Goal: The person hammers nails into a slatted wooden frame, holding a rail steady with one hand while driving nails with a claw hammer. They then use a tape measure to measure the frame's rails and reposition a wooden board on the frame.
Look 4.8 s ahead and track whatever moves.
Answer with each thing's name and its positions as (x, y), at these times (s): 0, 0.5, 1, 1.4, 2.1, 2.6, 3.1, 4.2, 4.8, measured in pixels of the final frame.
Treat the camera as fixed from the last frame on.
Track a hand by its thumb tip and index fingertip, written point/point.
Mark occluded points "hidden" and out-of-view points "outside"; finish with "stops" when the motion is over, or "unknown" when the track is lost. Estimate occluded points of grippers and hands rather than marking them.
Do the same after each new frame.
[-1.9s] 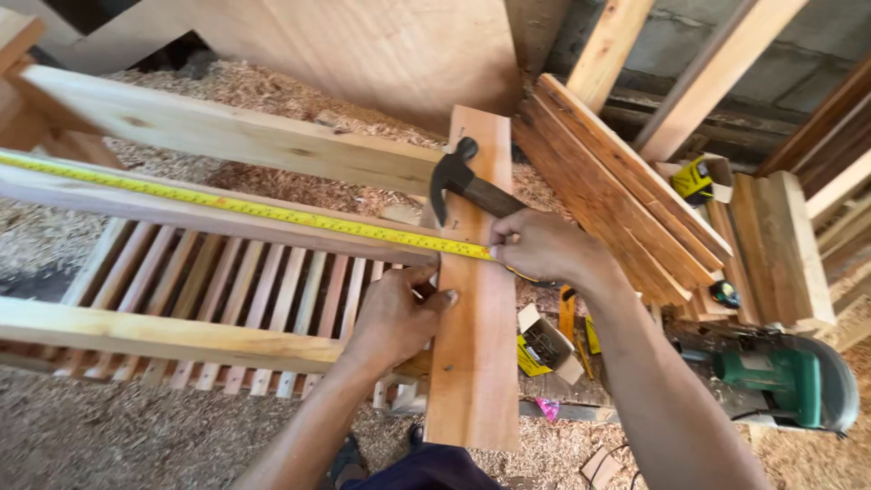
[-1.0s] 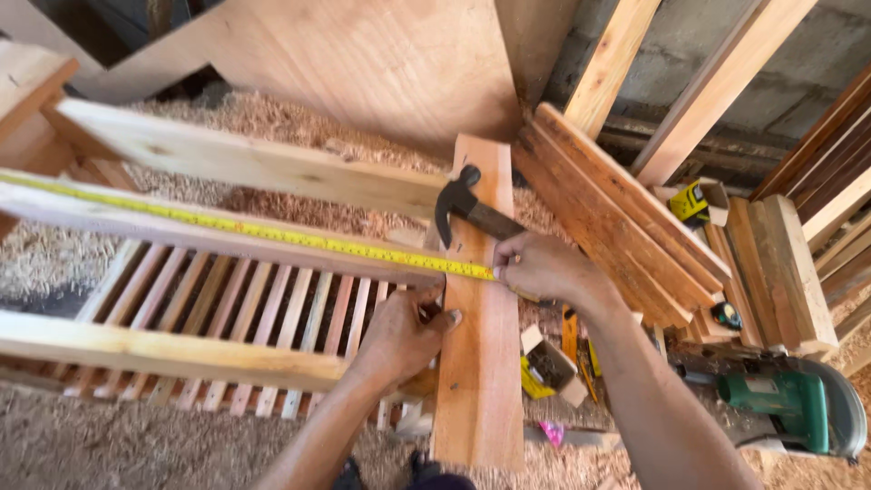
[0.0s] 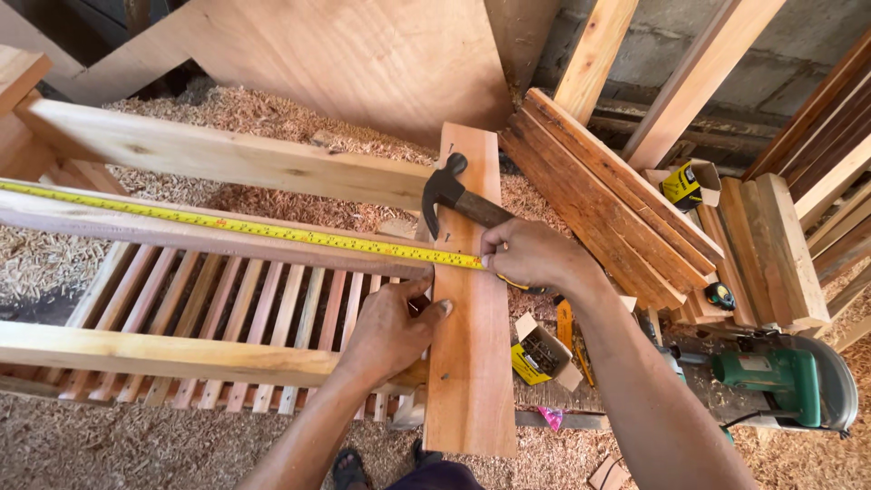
yellow and black tape measure: (272, 233) (270, 233) (276, 235) (272, 235) (266, 234) (306, 238) (308, 229) (273, 239) (269, 239)
short wooden board with nails: (471, 291) (469, 291) (467, 290) (467, 292) (469, 293) (486, 280) (489, 285) (473, 291) (474, 290)
left hand: (446, 303)/(436, 290) (444, 309)/(429, 285) (446, 305)/(441, 291) (445, 307)/(436, 289) (444, 308)/(435, 295) (467, 306)/(450, 301) (470, 305)/(440, 276) (442, 315)/(442, 263) (446, 313)/(443, 263)
right hand: (488, 266)/(488, 265) (485, 266)/(486, 268) (483, 266)/(482, 271) (486, 268)/(483, 275) (486, 268)/(484, 270) (504, 262)/(507, 263) (513, 260)/(517, 263) (508, 266)/(489, 272) (505, 265)/(491, 268)

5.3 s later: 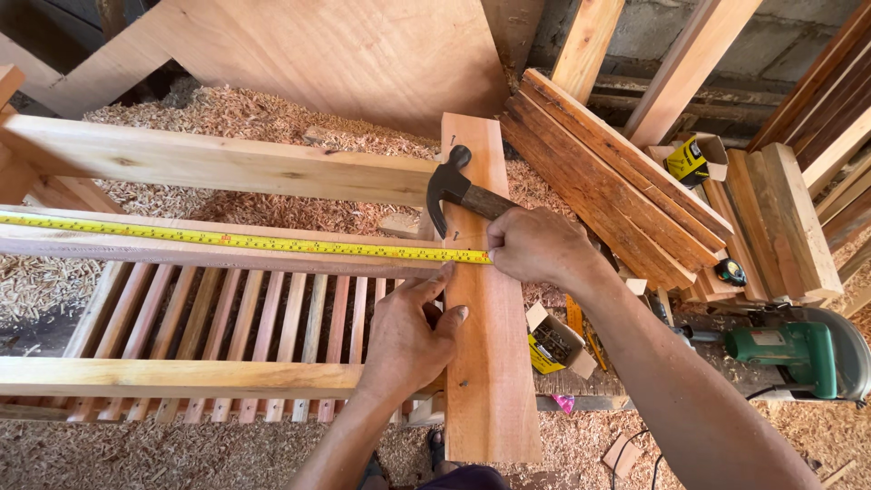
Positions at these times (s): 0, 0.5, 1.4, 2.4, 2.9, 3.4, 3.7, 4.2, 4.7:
yellow and black tape measure: (272, 244) (281, 245) (274, 242) (266, 242) (275, 244) (278, 245) (281, 250) (282, 259) (291, 269)
left hand: (459, 314)/(449, 260) (458, 313)/(445, 262) (458, 310)/(446, 264) (458, 308)/(446, 268) (459, 312)/(448, 268) (460, 317)/(450, 268) (457, 321)/(450, 273) (459, 326)/(452, 273) (466, 336)/(462, 285)
right hand: (517, 259)/(500, 266) (513, 257)/(499, 263) (512, 257)/(500, 262) (513, 256)/(500, 263) (518, 260)/(502, 268) (514, 259)/(500, 266) (508, 263)/(498, 272) (510, 271)/(500, 283) (515, 280)/(519, 282)

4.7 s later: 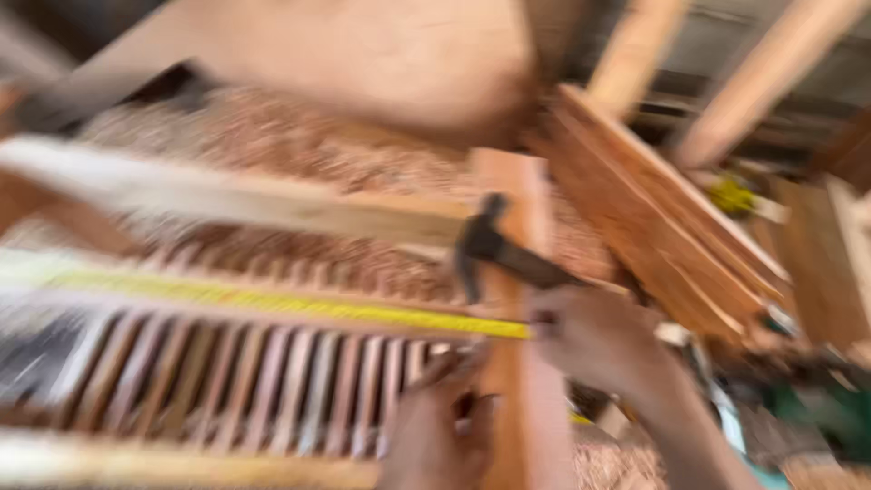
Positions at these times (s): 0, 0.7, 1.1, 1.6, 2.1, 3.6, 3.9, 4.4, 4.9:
yellow and black tape measure: (299, 308) (373, 272) (374, 273) (354, 286) (302, 307) (294, 305) (307, 305) stops
short wooden board with nails: (519, 342) (535, 288) (533, 283) (542, 301) (509, 352) stops
left hand: (488, 395)/(485, 336) (510, 355)/(512, 324) (508, 359)/(512, 322) (507, 377)/(513, 328) (481, 398)/(478, 332) (482, 390)/(476, 335) (478, 391)/(475, 336) (479, 396)/(462, 336) (476, 392)/(462, 341)
right hand: (543, 332)/(547, 333) (539, 293)/(546, 295) (535, 286)/(545, 289) (542, 303)/(554, 310) (535, 331)/(538, 340) (534, 328)/(531, 332) (532, 325)/(524, 327) stops

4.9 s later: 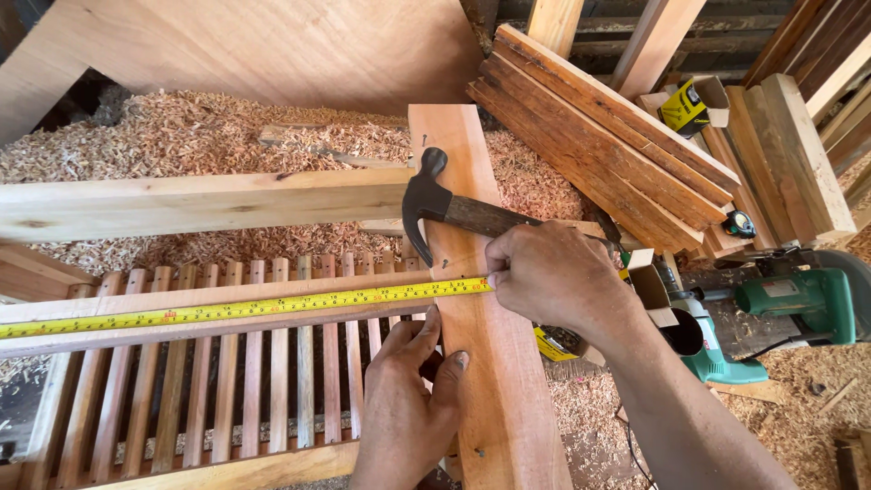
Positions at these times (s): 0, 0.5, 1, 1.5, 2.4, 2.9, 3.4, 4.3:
yellow and black tape measure: (272, 306) (268, 304) (275, 302) (269, 303) (278, 301) (285, 304) (293, 310) (292, 316)
left hand: (458, 355)/(438, 308) (459, 353)/(439, 312) (458, 353)/(438, 309) (460, 349)/(437, 306) (460, 356)/(435, 311) (463, 359)/(436, 312) (467, 373)/(435, 314) (468, 378)/(456, 315)
right hand: (504, 283)/(498, 287) (505, 279)/(502, 283) (513, 277)/(501, 283) (509, 279)/(502, 282) (507, 279)/(499, 288) (506, 280)/(499, 288) (506, 288)/(512, 297) (512, 294)/(512, 302)

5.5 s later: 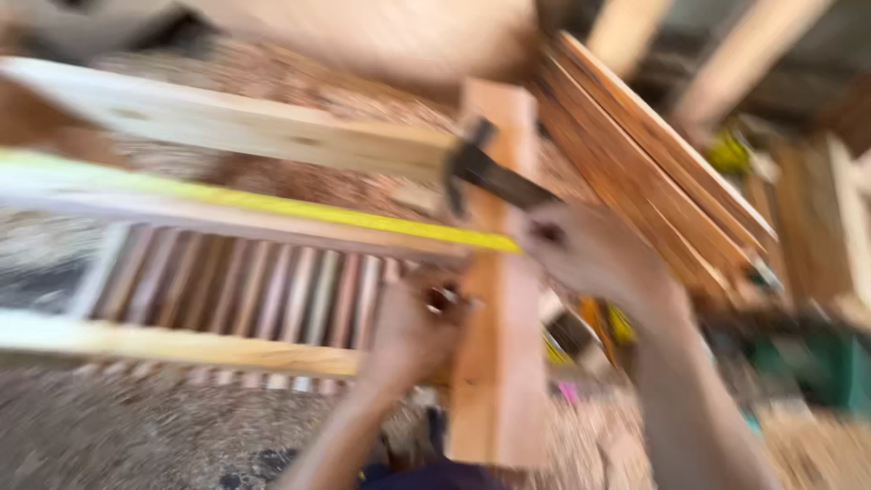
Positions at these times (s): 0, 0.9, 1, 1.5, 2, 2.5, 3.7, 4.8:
yellow and black tape measure: (299, 210) (647, 283) (647, 287) (617, 284) (644, 284) (552, 316) (564, 339) (564, 339)
claw hammer with dark handle: (504, 184) (504, 184) (504, 184) (504, 184) (504, 184) (504, 184) (500, 174) (560, 196)
short wooden board with nails: (499, 275) (485, 270) (484, 270) (486, 271) (499, 270) (482, 261) (492, 266) (498, 268)
left hand: (476, 304)/(467, 286) (460, 293)/(453, 252) (459, 294)/(452, 250) (461, 294)/(454, 252) (468, 295)/(471, 253) (459, 282)/(455, 235) (461, 291)/(453, 253) (473, 290)/(467, 255)
right hand: (528, 242)/(538, 258) (614, 211)/(590, 245) (615, 218)/(589, 247) (585, 234)/(564, 234) (680, 238)/(644, 235) (571, 284)/(557, 285) (488, 187)/(503, 166) (532, 208)/(553, 220)

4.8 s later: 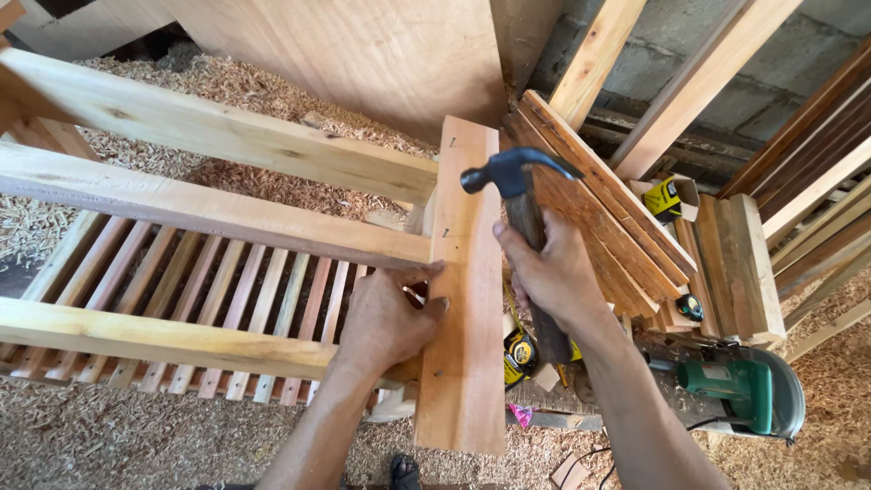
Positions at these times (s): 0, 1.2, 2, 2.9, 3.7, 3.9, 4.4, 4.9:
claw hammer with dark handle: (523, 215) (519, 233) stops
left hand: (441, 302)/(436, 270) (436, 309)/(434, 272) (459, 290)/(423, 225) (455, 314)/(422, 257) (452, 315)/(420, 259) (452, 310)/(422, 260) (457, 299)/(425, 240) (457, 301)/(425, 245)
right hand: (497, 228)/(515, 241) (467, 252)/(493, 234) (473, 252)/(498, 234) (467, 278)/(493, 268) (466, 275)/(483, 270) (471, 272)/(488, 262) (473, 261)/(498, 243) (472, 262)/(501, 243)

